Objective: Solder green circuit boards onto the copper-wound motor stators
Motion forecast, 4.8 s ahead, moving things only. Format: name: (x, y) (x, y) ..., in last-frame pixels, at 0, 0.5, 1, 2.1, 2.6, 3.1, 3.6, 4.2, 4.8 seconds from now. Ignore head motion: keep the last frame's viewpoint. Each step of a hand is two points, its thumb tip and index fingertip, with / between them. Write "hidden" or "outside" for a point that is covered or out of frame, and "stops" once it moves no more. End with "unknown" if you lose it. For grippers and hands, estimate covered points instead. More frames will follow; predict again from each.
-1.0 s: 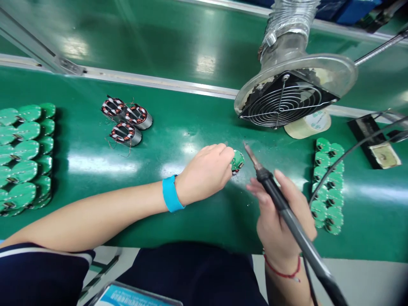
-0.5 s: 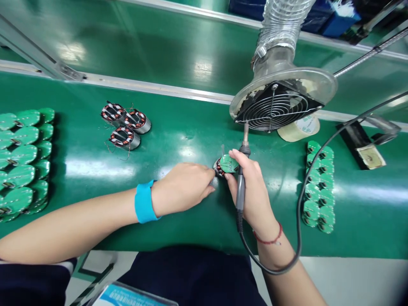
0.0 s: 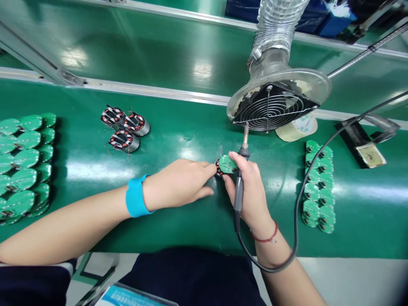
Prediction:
soldering iron: (241, 177) (249, 185) (243, 187) hidden (259, 232) (257, 204) (255, 178) (253, 175) (250, 174)
round green circuit board: (227, 164) (229, 164) (230, 162) (232, 164) (233, 163) (233, 163) (229, 161) (225, 164) (238, 167)
copper-wound motor stator: (220, 169) (223, 173) hidden (228, 172) (229, 171) (229, 171) (223, 171) (219, 170) (223, 168)
left hand: (207, 187)/(204, 183) (203, 178)/(216, 181) (221, 174)/(218, 180) (218, 165)/(217, 172) (219, 164)/(219, 171) (219, 164)/(219, 170) (220, 161)/(217, 167) (223, 162)/(233, 162) (223, 181)/(230, 156)
right hand: (228, 175)/(227, 152) (233, 177)/(237, 153) (229, 180)/(231, 158) unknown

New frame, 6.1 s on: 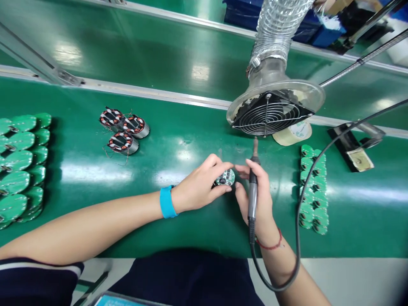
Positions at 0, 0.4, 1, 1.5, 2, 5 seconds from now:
soldering iron: (253, 187) (249, 192) (251, 191) (256, 200) (250, 202) (389, 144)
round green circuit board: (225, 178) (227, 178) (231, 181) (235, 183) (229, 190) hidden
copper-wound motor stator: (218, 182) (217, 182) (215, 183) (223, 190) (221, 192) outside
strip of green circuit boards: (307, 186) (307, 186) (307, 186) (307, 186) (307, 186) (290, 184)
strip of green circuit boards: (320, 191) (320, 191) (320, 191) (320, 191) (320, 191) (305, 189)
left hand: (228, 187)/(234, 170) (227, 190)/(232, 177) (224, 190)/(228, 180) (227, 180)/(223, 183) (231, 189)/(230, 179) (238, 180)/(228, 169)
right hand: (236, 185)/(241, 162) (232, 185)/(235, 169) (232, 186)/(237, 171) (233, 186)/(245, 171) (231, 192)/(239, 174) (300, 178)/(309, 178)

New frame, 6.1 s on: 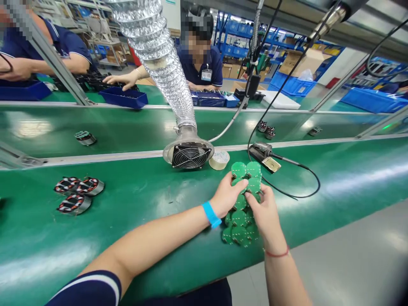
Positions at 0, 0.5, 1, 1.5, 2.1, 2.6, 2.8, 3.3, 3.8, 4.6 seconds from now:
strip of green circuit boards: (238, 202) (185, 188) (186, 200) (156, 210) (166, 237) (160, 254) (149, 258) (160, 221) stops
strip of green circuit boards: (252, 204) (196, 193) (200, 203) (202, 211) (184, 203) (171, 238) (167, 239) (162, 206) (172, 223) (184, 206)
left hand: (248, 181)/(245, 174) (196, 200)/(192, 178) (198, 205)/(206, 195) (165, 153)/(171, 160) (192, 228)/(187, 214) (162, 282)/(183, 234) (151, 281)/(180, 232) (167, 219)/(168, 203) (169, 236)/(176, 221) (189, 221)/(188, 191)
right hand: (245, 192)/(251, 185) (204, 202)/(220, 174) (195, 204)/(190, 203) (204, 185)/(199, 190) (205, 174)/(212, 165) (180, 204)/(199, 212) (180, 205)/(190, 219) (178, 179)/(186, 180) (176, 196)/(178, 215) (180, 198)/(185, 206)

